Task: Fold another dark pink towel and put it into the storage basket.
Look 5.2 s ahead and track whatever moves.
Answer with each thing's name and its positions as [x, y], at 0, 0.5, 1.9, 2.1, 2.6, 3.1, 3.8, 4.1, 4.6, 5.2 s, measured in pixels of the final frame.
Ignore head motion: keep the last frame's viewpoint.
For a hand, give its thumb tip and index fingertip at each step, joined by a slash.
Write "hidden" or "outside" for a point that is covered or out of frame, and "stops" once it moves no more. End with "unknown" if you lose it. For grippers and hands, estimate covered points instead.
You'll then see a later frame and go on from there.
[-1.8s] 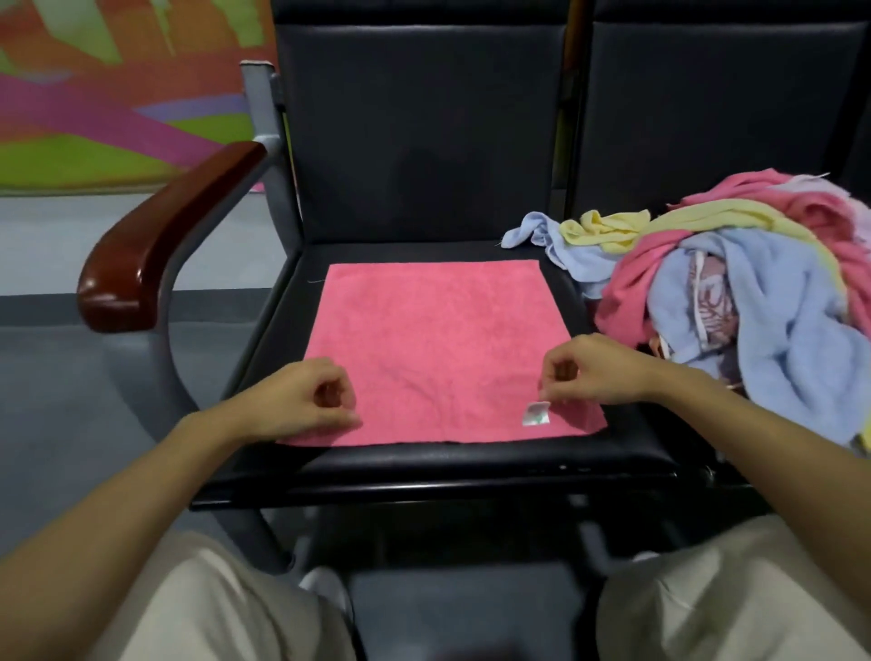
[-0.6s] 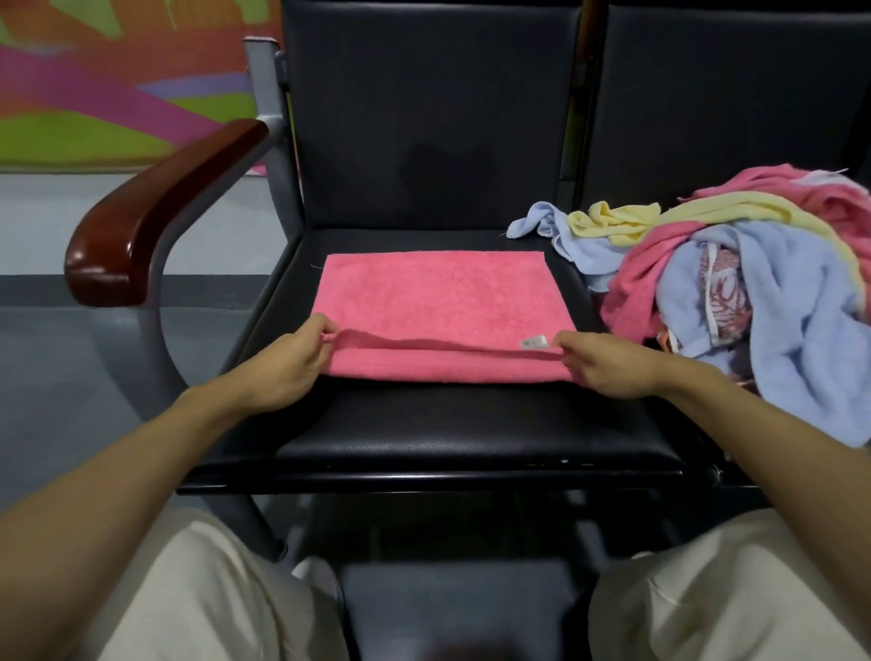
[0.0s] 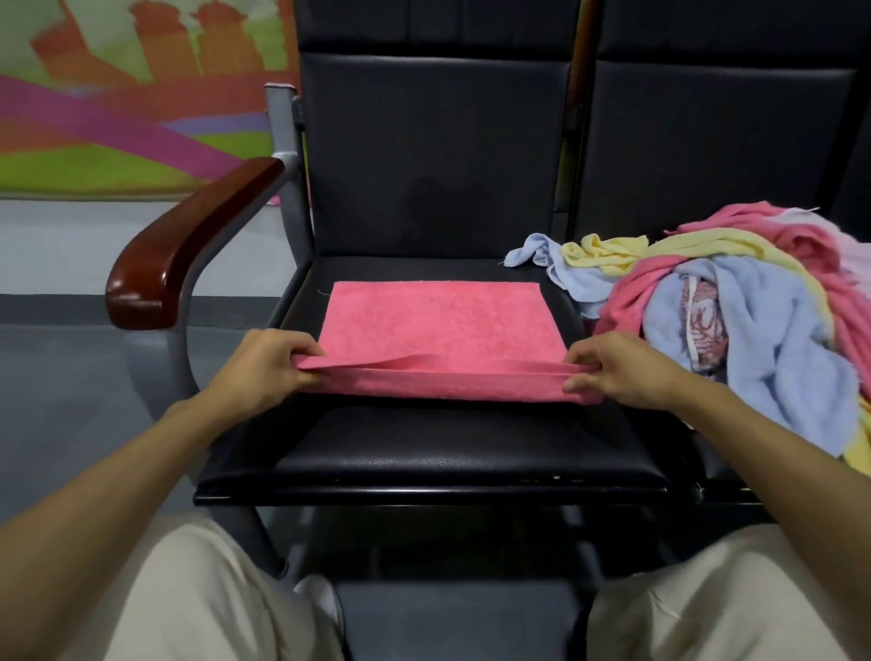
dark pink towel: [441, 343] [442, 351] [443, 374] [467, 369] [534, 387] [521, 370] [456, 375] [458, 366] [456, 378] [456, 378]
left hand: [331, 384]/[325, 370] [299, 329]/[304, 352] [335, 353]/[328, 364] [389, 313]/[388, 314] [552, 358]/[549, 355] [481, 365]/[488, 362] [414, 443]/[437, 394] [410, 381]/[421, 364] [409, 339]/[405, 336] [416, 355]/[383, 379]
right hand: [561, 390]/[568, 386] [595, 321]/[585, 337] [545, 335]/[541, 327] [582, 337]/[572, 328] [617, 332]/[602, 325] [544, 371]/[552, 387] [476, 384]/[486, 380] [498, 420]/[485, 369] [492, 371]/[494, 373] [488, 376]/[497, 372]

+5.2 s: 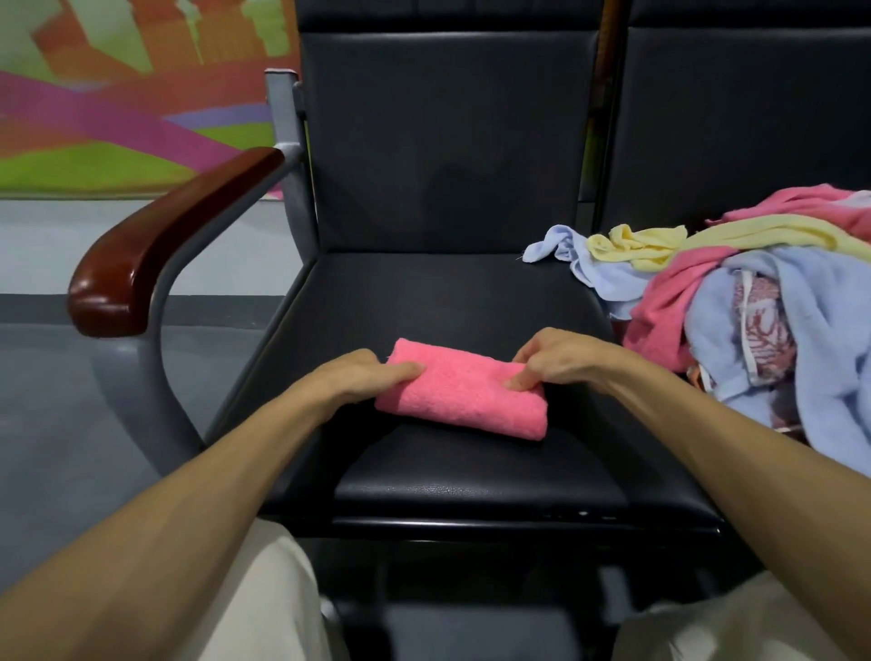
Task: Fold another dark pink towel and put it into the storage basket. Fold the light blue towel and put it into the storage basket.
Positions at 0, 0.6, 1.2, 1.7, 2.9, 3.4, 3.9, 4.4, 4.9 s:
dark pink towel: [465, 390] [449, 413] outside outside hidden hidden hidden hidden hidden
light blue striped towel: [830, 334] [830, 334] [830, 334] [830, 334] [830, 334] [830, 334] [863, 377] [757, 238] [515, 288]
left hand: [421, 364]/[384, 389] [404, 374]/[428, 345] outside outside [268, 420]/[283, 422] [738, 342]/[745, 339] [829, 305]/[817, 311] [677, 174]/[708, 172] [435, 208]/[449, 203]
right hand: [502, 387]/[514, 382] [492, 440]/[489, 425] outside outside [379, 427]/[368, 422] [870, 320]/[860, 301] outside outside [581, 212]/[567, 222]

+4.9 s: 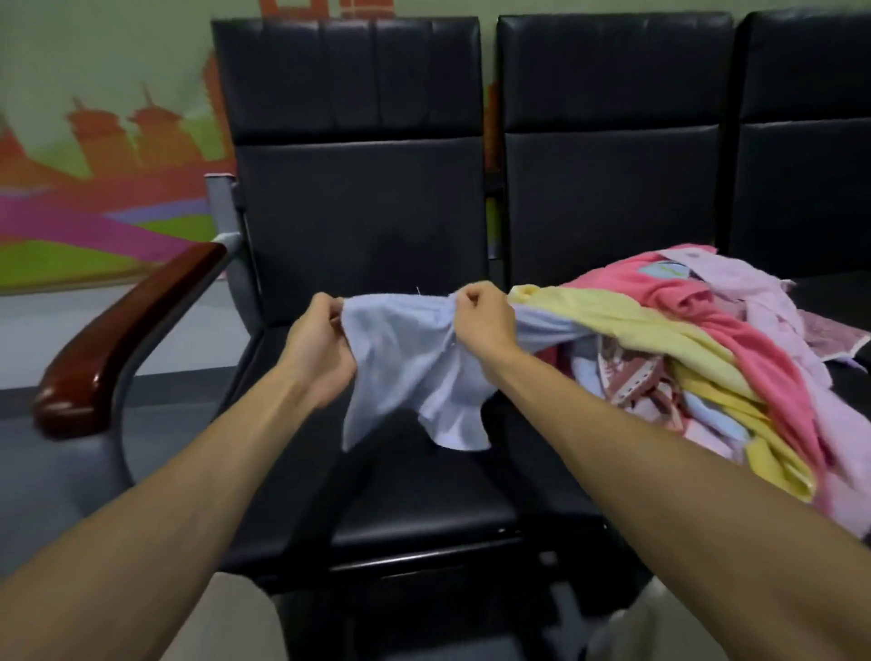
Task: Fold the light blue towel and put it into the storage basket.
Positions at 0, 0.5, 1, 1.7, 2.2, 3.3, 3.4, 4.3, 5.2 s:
light blue striped towel: [422, 357] [353, 474] [436, 434] [356, 438] [326, 419] [330, 377] [326, 374] [278, 430] [380, 459]
left hand: [352, 304]/[365, 297] [302, 442]/[298, 463] [428, 405]/[420, 397] [259, 379]/[279, 384] [215, 322]/[233, 332] [22, 118]/[41, 134] [32, 117]/[18, 118] outside/[0, 228] [250, 344]/[259, 351]
right hand: [466, 295]/[455, 304] [387, 447]/[389, 453] [517, 400]/[542, 395] [445, 393]/[447, 376] [460, 256]/[451, 285] [565, 88]/[561, 88] [553, 90]/[570, 83] [533, 172]/[507, 183] [473, 314]/[454, 317]

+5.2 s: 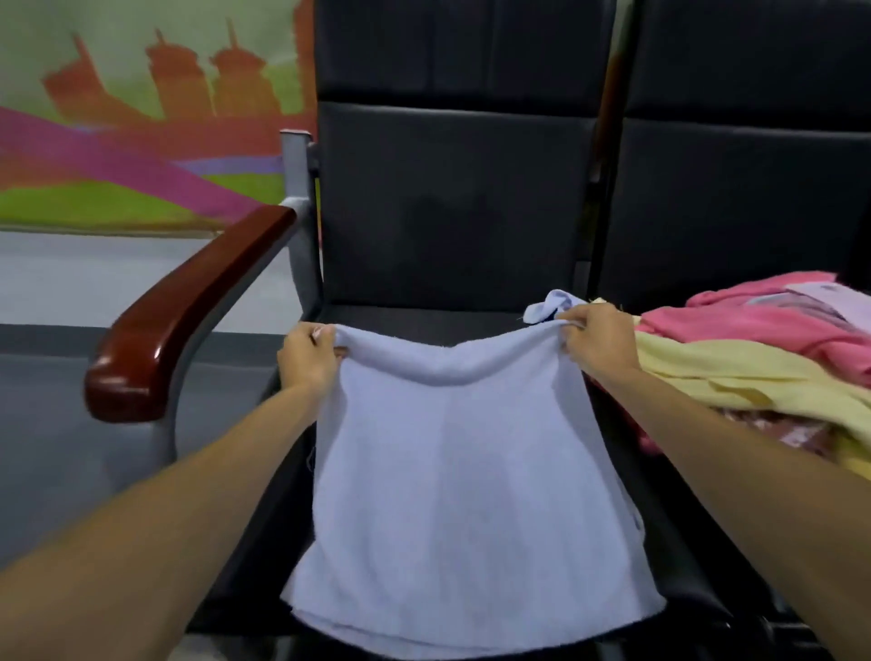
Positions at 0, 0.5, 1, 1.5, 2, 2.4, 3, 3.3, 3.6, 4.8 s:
light blue striped towel: [463, 491] [447, 429] [449, 426] [450, 422] [448, 435] [448, 431] [453, 421] [449, 420] [448, 443] [454, 433]
left hand: [322, 329]/[330, 337] [332, 372]/[334, 354] [323, 462]/[307, 472] [326, 443]/[328, 447] [342, 506]/[327, 468] [326, 474]/[323, 486] [337, 422]/[316, 454] [316, 450]/[309, 470] [277, 483]/[302, 465] [346, 382]/[324, 368]
right hand: [577, 329]/[552, 329] [546, 364]/[541, 353] [567, 468]/[607, 478] [581, 453]/[587, 456] [557, 509]/[562, 489] [569, 557]/[556, 505] [547, 529]/[551, 491] [566, 478]/[578, 486] [580, 466]/[611, 480] [537, 383]/[536, 385]

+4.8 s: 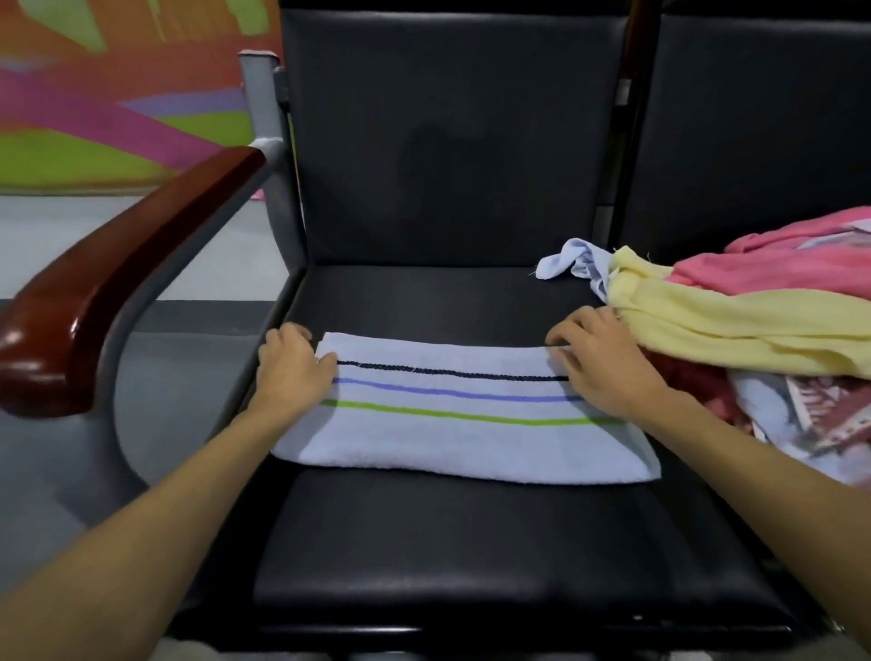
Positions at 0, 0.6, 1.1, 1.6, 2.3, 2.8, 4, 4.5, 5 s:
light blue striped towel: [460, 409] [452, 478] [560, 480] [569, 477] [487, 463] [489, 449] [520, 461] [366, 495] outside
left hand: [332, 354]/[306, 338] [330, 423]/[338, 422] [570, 388]/[573, 391] [555, 403]/[582, 411] [439, 565]/[450, 480] [438, 462]/[447, 407] [485, 452]/[463, 425] [314, 415]/[308, 367] outside
right hand: [557, 348]/[555, 350] [528, 451]/[513, 432] [684, 441]/[668, 422] [661, 439]/[638, 437] [525, 448]/[517, 419] [541, 512]/[547, 462] [571, 473]/[536, 404] [434, 537]/[463, 511] outside

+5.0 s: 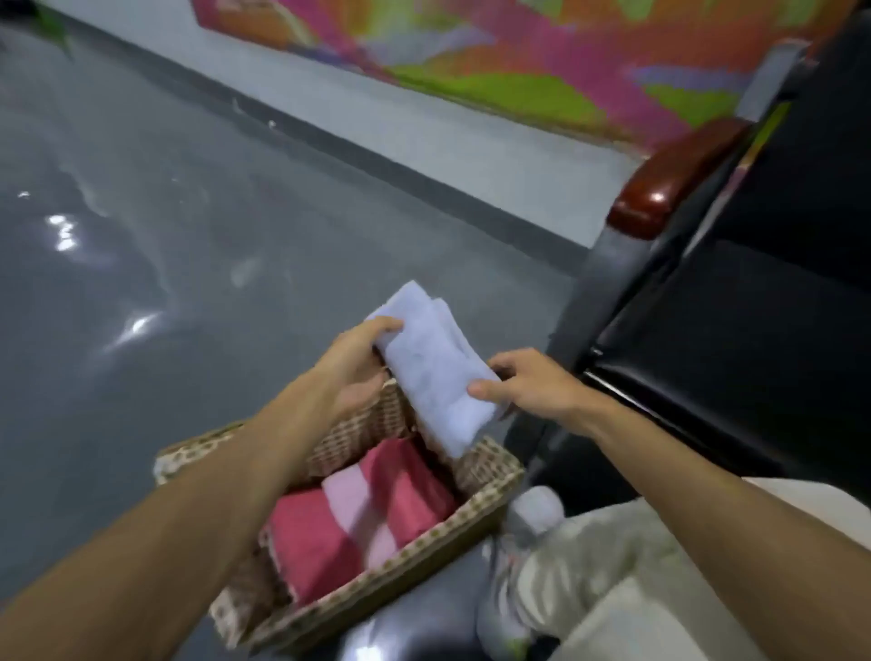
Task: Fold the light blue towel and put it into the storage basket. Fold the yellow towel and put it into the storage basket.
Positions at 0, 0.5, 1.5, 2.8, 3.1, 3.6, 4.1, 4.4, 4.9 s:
light blue striped towel: [433, 368] [309, 523] hidden hidden hidden hidden hidden hidden hidden
left hand: [408, 325]/[413, 329] [291, 479]/[277, 477] [803, 375]/[814, 375] outside outside outside [813, 305]/[819, 315] outside/[822, 360] outside/[818, 397]
right hand: [472, 393]/[486, 403] [319, 541]/[336, 533] outside outside outside outside outside outside outside

